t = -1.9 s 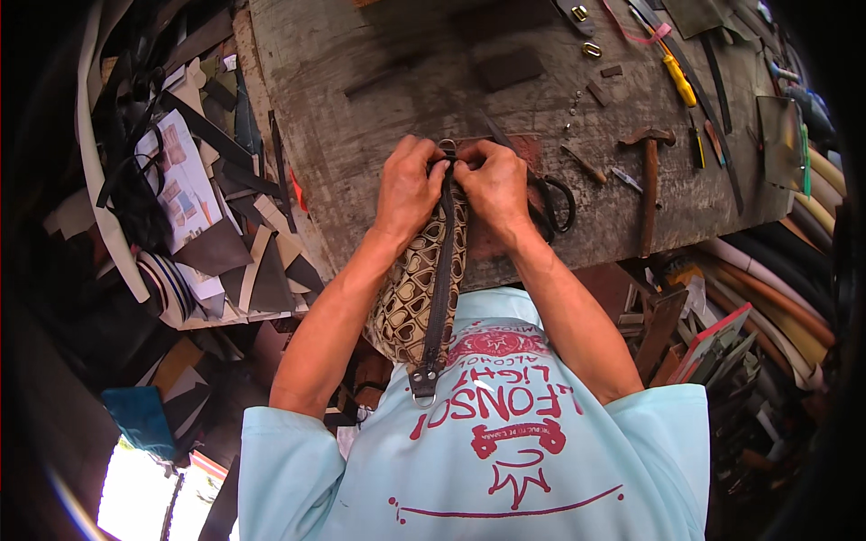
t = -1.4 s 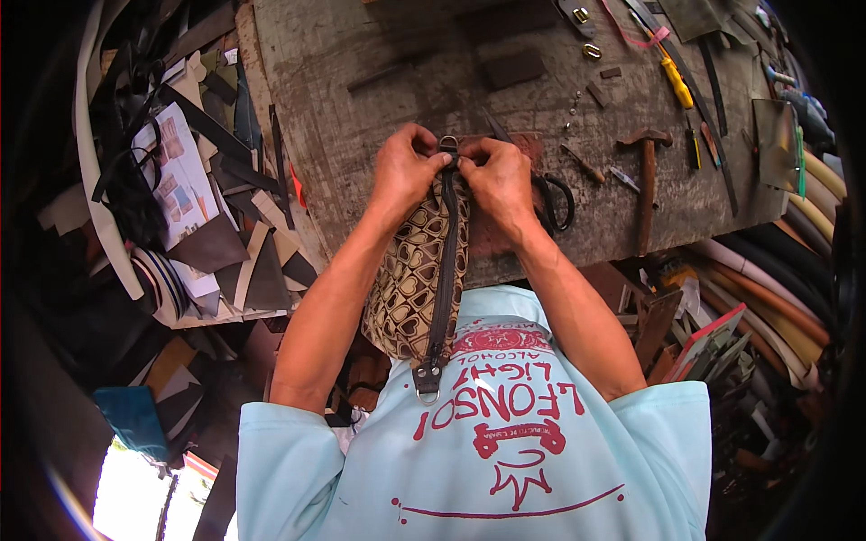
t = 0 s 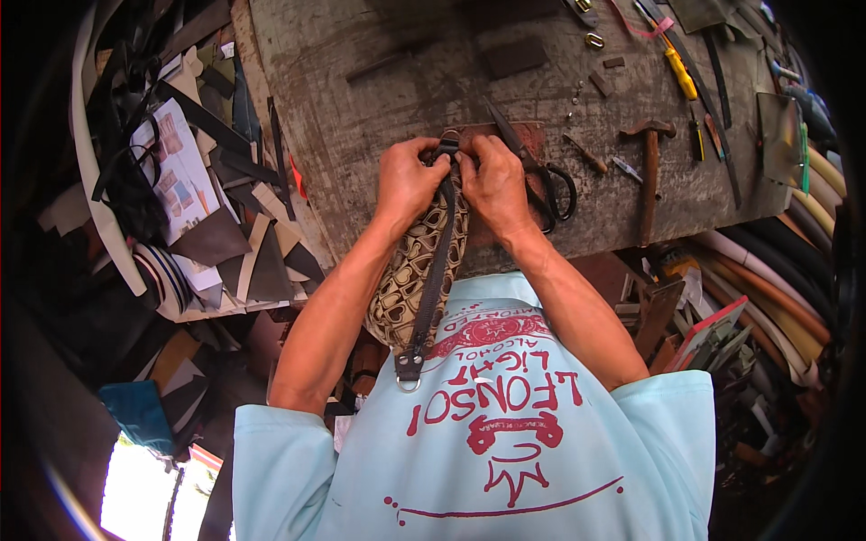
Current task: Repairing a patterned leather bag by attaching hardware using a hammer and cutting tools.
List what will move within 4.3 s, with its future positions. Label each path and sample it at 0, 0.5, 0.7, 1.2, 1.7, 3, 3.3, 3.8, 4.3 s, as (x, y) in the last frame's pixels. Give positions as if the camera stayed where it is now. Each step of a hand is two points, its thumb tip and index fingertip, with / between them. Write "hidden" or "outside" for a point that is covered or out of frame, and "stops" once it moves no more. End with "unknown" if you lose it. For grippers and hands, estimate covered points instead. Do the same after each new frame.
patterned leather bag: (418, 268) (416, 265) (419, 267) (421, 270) (426, 271) (415, 247) (413, 250) (424, 259) (430, 272)
left hand: (449, 156)/(440, 143) (449, 157)/(441, 148) (450, 155)/(441, 147) (451, 157)/(445, 147) (453, 157)/(444, 149) (441, 156)/(430, 148) (439, 160)/(426, 156) (448, 161)/(431, 153) (455, 159)/(443, 152)
right hand: (467, 155)/(470, 151) (467, 156)/(470, 153) (468, 154)/(471, 150) (466, 160)/(470, 151) (469, 160)/(471, 155) (597, 120)/(599, 116) (589, 103)/(589, 95) (545, 134)/(542, 126) (472, 165)/(471, 154)

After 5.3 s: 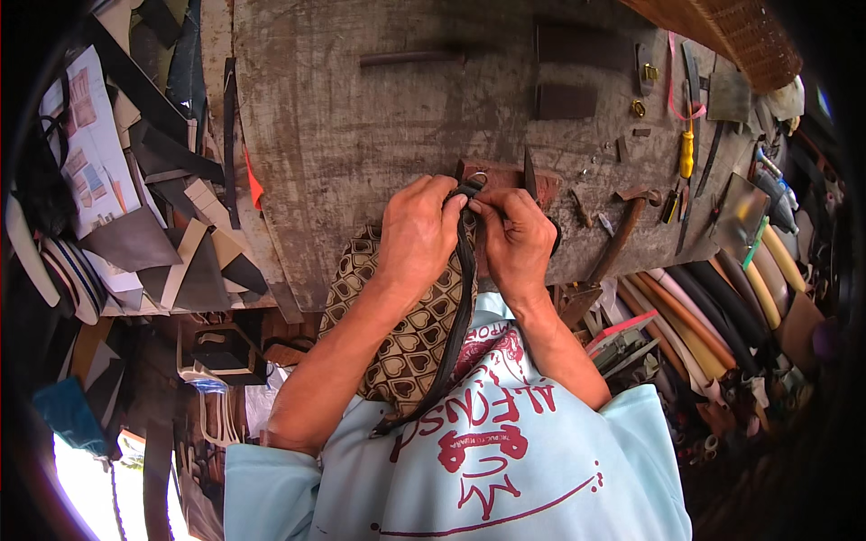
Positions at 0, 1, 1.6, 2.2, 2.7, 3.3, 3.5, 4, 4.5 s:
patterned leather bag: (406, 325) (406, 329) (409, 330) (409, 327) (410, 320) (405, 296) (403, 290) (406, 296) (404, 300)
left hand: (466, 198)/(454, 183) (467, 204)/(460, 185) (467, 202)/(463, 186) (467, 203)/(465, 187) (456, 198)/(458, 191) (466, 185)/(452, 170) (464, 185)/(443, 166) (459, 184)/(436, 171) (439, 205)/(420, 193)
right hand: (488, 206)/(489, 200) (491, 203)/(499, 200) (487, 195)/(505, 191) (492, 191)/(504, 173) (485, 193)/(482, 165) (485, 179)/(494, 147) (479, 176)/(489, 145) (494, 168)/(495, 152) (454, 65)/(452, 33)

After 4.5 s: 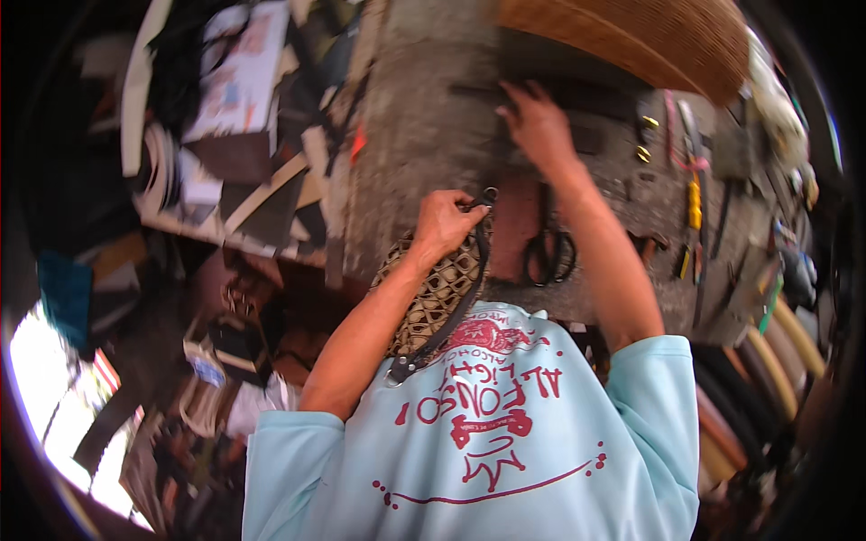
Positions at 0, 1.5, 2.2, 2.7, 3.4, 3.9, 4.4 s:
patterned leather bag: (436, 287) (361, 336) (353, 326) (369, 315) (369, 312) (372, 311) (380, 304)
wooden-handled claw hammer: (644, 260) (644, 260) (644, 260) (644, 260) (637, 237) (350, 326) (377, 279)
dark metal punch rod: (476, 91) hidden (317, 261) (335, 247) (332, 250) (334, 253) hidden
left hand: (483, 209)/(470, 203) (353, 252)/(339, 254) (336, 258)/(335, 244) (351, 241)/(346, 234) (345, 242)/(341, 236) (356, 248)/(347, 241) (371, 245)/(362, 235)
right hand: (509, 107)/(510, 85) (346, 269)/(343, 259) (347, 261)/(320, 247) (567, 213)/(572, 190) (630, 244)/(650, 224) (379, 319)/(346, 311) (396, 289)/(385, 267)

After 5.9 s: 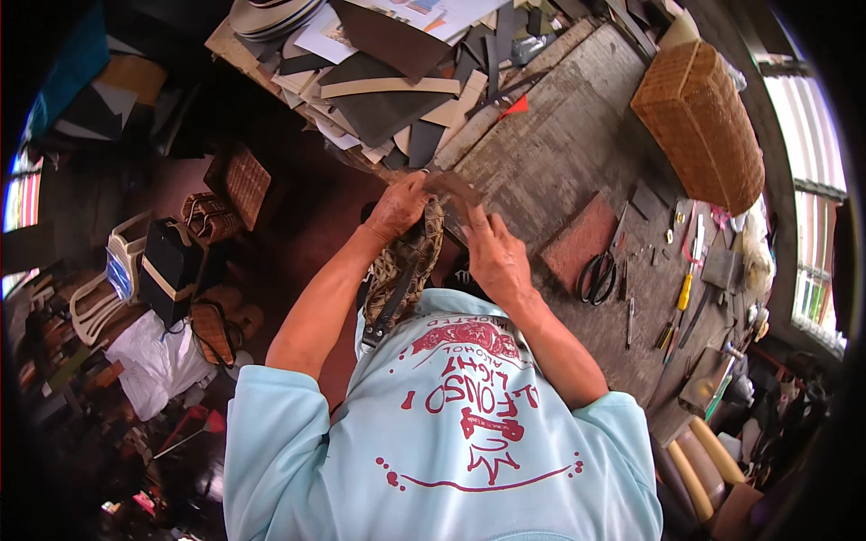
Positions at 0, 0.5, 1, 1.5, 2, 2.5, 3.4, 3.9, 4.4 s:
wooden-handled claw hammer: (467, 210) (485, 198) (539, 196) (553, 198) stops
dark metal punch rod: hidden (422, 184) (429, 184) (443, 181) (511, 177) (511, 177) hidden hidden hidden
left hand: (430, 195)/(432, 181) (432, 196)/(430, 186) (436, 196)/(435, 186) (432, 195)/(440, 175) (408, 192)/(402, 162) (403, 186)/(398, 154) (414, 190)/(406, 193) (417, 197)/(409, 201) (417, 198)/(408, 200)
right hand: (469, 235)/(471, 192) (487, 219)/(490, 187) (533, 214)/(543, 173) (460, 189)/(461, 168) (469, 208)/(469, 198) (421, 198)/(416, 182) (445, 232)/(435, 214) stops

